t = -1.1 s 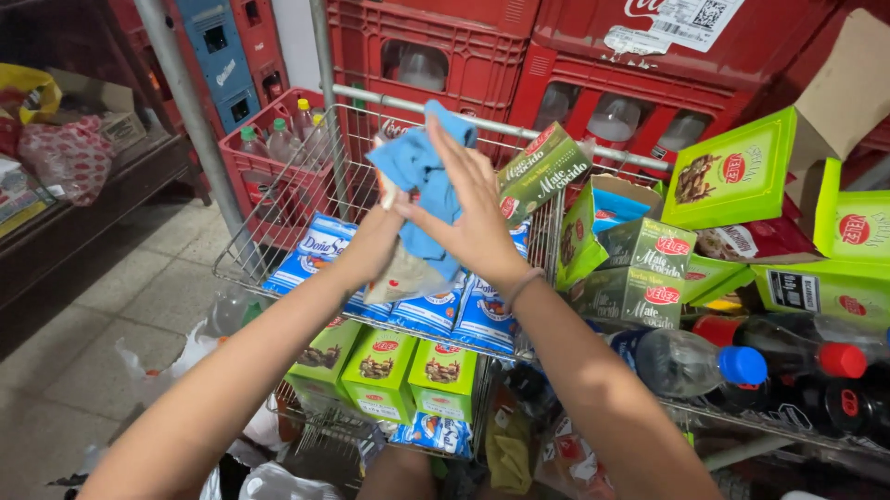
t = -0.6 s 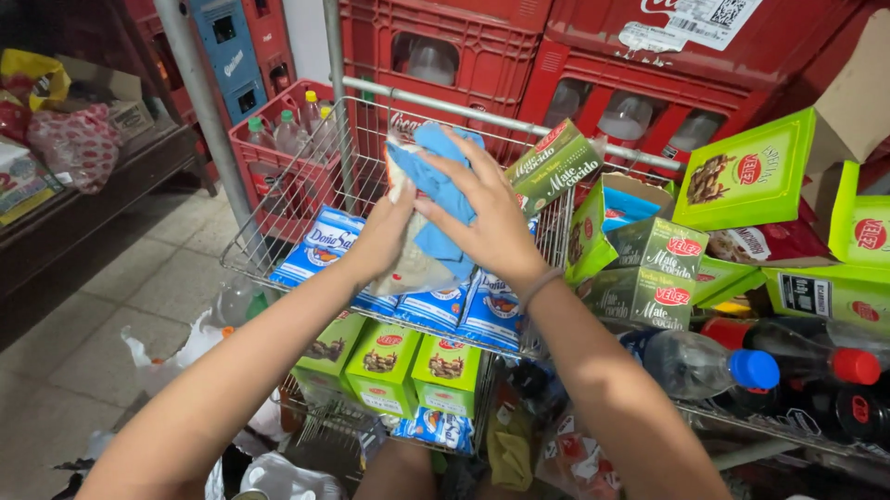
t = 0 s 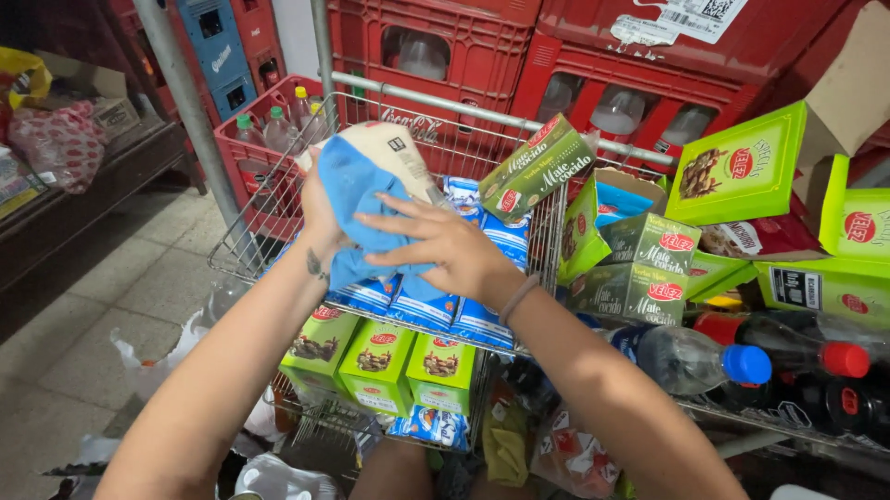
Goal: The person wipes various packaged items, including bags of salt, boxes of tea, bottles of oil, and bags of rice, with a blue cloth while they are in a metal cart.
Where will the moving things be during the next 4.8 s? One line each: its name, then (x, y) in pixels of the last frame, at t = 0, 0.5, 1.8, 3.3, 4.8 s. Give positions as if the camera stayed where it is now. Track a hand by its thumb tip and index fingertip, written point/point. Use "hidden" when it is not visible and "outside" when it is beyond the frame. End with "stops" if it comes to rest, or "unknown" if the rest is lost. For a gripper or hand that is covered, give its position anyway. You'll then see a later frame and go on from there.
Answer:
blue cloth: (362, 208) (373, 249) (459, 175) (405, 244) (459, 267)
orange and white bag of rice: (389, 164) (372, 167) (410, 210) (385, 186) (402, 205)
left hand: (332, 141)/(374, 143) (300, 146)/(336, 141) (425, 166)/(436, 205) (350, 138)/(383, 158) (372, 171)/(386, 197)
right hand: (412, 254)/(364, 263) (427, 278)/(380, 283) (456, 152)/(457, 126) (402, 284)/(411, 201) (427, 214)/(445, 206)

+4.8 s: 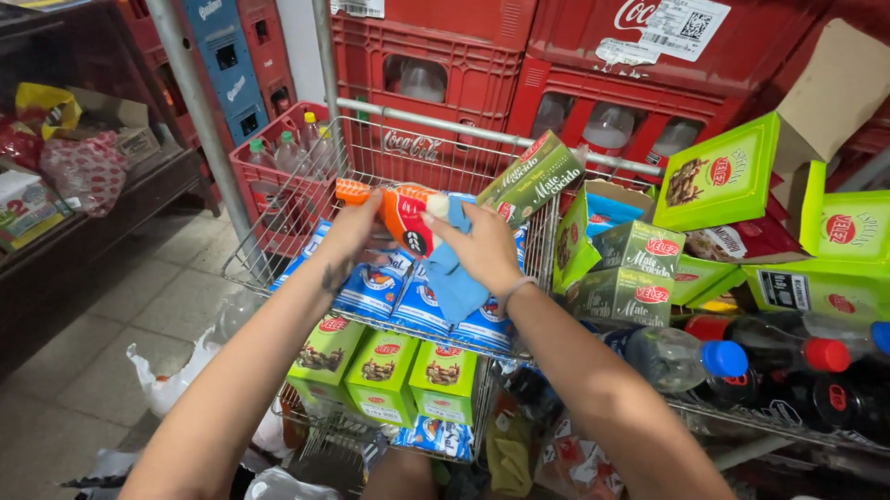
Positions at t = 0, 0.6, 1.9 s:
blue cloth: (453, 272) (456, 260) (444, 199)
orange and white bag of rice: (400, 217) (409, 212) (399, 174)
left hand: (372, 186)/(387, 211) (367, 160)/(345, 164) (370, 148)/(354, 158)
right hand: (422, 223)/(440, 216) (427, 210)/(438, 216) (423, 160)/(434, 175)

